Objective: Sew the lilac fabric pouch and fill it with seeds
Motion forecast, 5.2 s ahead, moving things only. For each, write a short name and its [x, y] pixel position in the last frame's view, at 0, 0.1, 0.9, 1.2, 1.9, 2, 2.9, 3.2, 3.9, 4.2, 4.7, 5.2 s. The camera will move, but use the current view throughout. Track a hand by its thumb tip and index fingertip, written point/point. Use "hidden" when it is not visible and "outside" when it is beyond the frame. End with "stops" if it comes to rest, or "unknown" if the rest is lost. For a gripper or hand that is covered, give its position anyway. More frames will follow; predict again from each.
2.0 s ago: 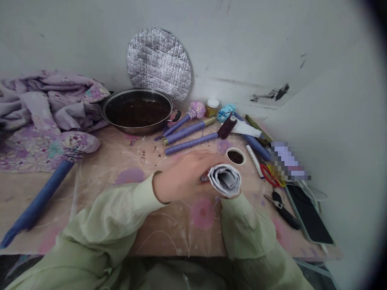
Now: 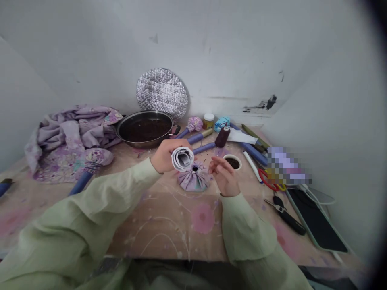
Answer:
rolled white paper funnel: [183, 159] [189, 160] [201, 171] [201, 170] [200, 172] [199, 172] [199, 172] [199, 174] [188, 176] [187, 177] [193, 172] [194, 169]
left hand: [197, 160]/[190, 158] [208, 164]/[198, 161] [199, 165]/[199, 168] [200, 167]/[200, 167] [197, 171]/[199, 170] [196, 174]/[200, 172] [199, 179]/[203, 170] [200, 180]/[203, 172] [196, 180]/[197, 177] [195, 182]/[195, 178] [197, 176]/[194, 173] [196, 171]/[195, 170]
right hand: [218, 167]/[214, 159] [216, 167]/[212, 160] [193, 177]/[191, 171] [191, 175]/[190, 168] [191, 171]/[194, 175] [191, 171]/[194, 176] [193, 171]/[194, 173] [197, 173]/[196, 175] [204, 183]/[197, 186] [203, 183]/[195, 187] [189, 189]/[192, 174] [186, 179]/[189, 175]

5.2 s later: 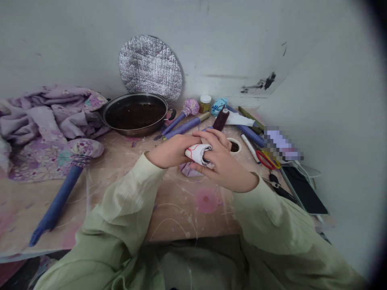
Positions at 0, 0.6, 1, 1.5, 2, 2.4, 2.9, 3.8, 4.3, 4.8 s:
rolled white paper funnel: [198, 154] [199, 150] [201, 151] [200, 157] [196, 154] [194, 150] [192, 145] [178, 123] [179, 122] [186, 129]
left hand: [200, 156]/[199, 155] [201, 155]/[191, 153] [202, 157]/[193, 154] [197, 163]/[193, 160] [195, 163]/[195, 158] [195, 161]/[194, 157] [192, 158]/[195, 150] [183, 142]/[184, 129] [182, 142]/[185, 126] [188, 146]/[189, 134]
right hand: [191, 165]/[193, 161] [195, 163]/[194, 156] [213, 156]/[206, 165] [203, 161]/[199, 164] [203, 168]/[203, 166] [205, 161]/[206, 162] [210, 157]/[215, 159] [176, 167]/[174, 168] [163, 178]/[163, 180] [198, 155]/[197, 158]

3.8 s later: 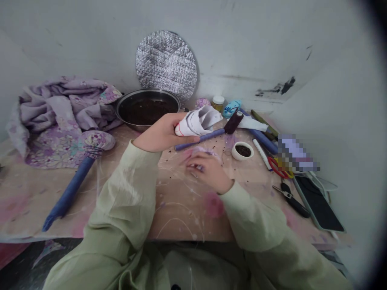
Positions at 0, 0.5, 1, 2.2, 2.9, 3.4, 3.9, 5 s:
rolled white paper funnel: [197, 122] [199, 122] [204, 129] [209, 147] [211, 152] [212, 151] [212, 154] [207, 147]
left hand: [201, 142]/[202, 129] [200, 142]/[203, 126] [206, 147]/[206, 135] [215, 162]/[214, 155] [212, 164]/[216, 158] [214, 153]/[214, 151] [212, 156]/[213, 152] [214, 156]/[213, 153]
right hand: [187, 166]/[184, 168] [172, 176]/[171, 178] [209, 156]/[208, 159] [220, 158]/[218, 148] [212, 160]/[212, 159] [206, 161]/[208, 161] [202, 160]/[211, 167] [214, 157]/[211, 151]

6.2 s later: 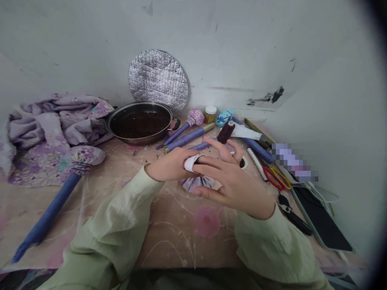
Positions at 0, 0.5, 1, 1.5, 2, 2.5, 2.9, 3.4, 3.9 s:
rolled white paper funnel: [191, 164] [192, 165] [193, 166] [195, 168] [195, 167] [194, 168] [195, 166] [200, 168] [202, 172]
left hand: [200, 171]/[198, 168] [201, 174]/[200, 168] [203, 178]/[200, 172] [203, 179]/[207, 168] [206, 177]/[205, 171] [203, 177]/[204, 170] [204, 176]/[201, 169] [206, 177]/[212, 168] [210, 187]/[205, 179]
right hand: [191, 191]/[190, 173] [195, 185]/[196, 177] [200, 180]/[197, 175] [197, 182]/[203, 184] [195, 180]/[193, 175] [195, 183]/[194, 180] [196, 185]/[198, 183] [204, 178]/[203, 177] [209, 183]/[210, 184]

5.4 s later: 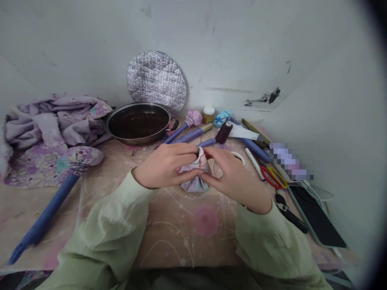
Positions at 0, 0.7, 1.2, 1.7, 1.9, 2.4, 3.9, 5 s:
left hand: [203, 173]/[190, 170] [203, 172]/[192, 170] [203, 171]/[190, 169] [200, 172]/[199, 166] [202, 175]/[194, 172] [201, 184]/[199, 182] [204, 183]/[201, 164] [201, 182]/[214, 169]
right hand: [198, 172]/[199, 154] [201, 170]/[200, 156] [200, 171]/[199, 158] [203, 176]/[201, 162] [202, 177]/[200, 162] [203, 179]/[202, 168] [199, 175]/[196, 162] [214, 179]/[209, 182]

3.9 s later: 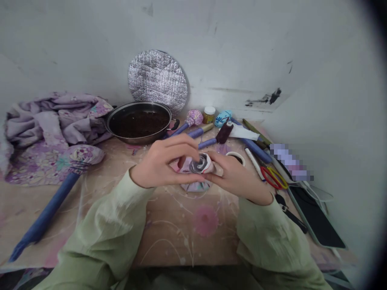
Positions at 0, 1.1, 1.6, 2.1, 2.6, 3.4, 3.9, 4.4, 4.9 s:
rolled white paper funnel: [201, 164] [201, 168] [202, 172] [198, 169] [200, 172] [199, 148] [198, 158] [200, 159] [202, 157]
small white cup of seeds: hidden hidden [234, 161] [234, 161] [234, 161] [234, 161] [233, 162] [239, 155] [227, 136]
left hand: [205, 182]/[202, 163] [201, 181]/[214, 168] [206, 184]/[212, 173] [201, 181]/[207, 170] [202, 183]/[207, 171] [215, 153]/[207, 148] [212, 166]/[205, 156] [204, 169]/[205, 153] [202, 168]/[202, 168]
right hand: [200, 174]/[197, 162] [215, 178]/[209, 182] [205, 189]/[206, 184] [197, 181]/[197, 179] [197, 185]/[197, 183] [238, 154]/[232, 153] [227, 168]/[237, 157] [230, 161]/[244, 148] [218, 149]/[232, 127]

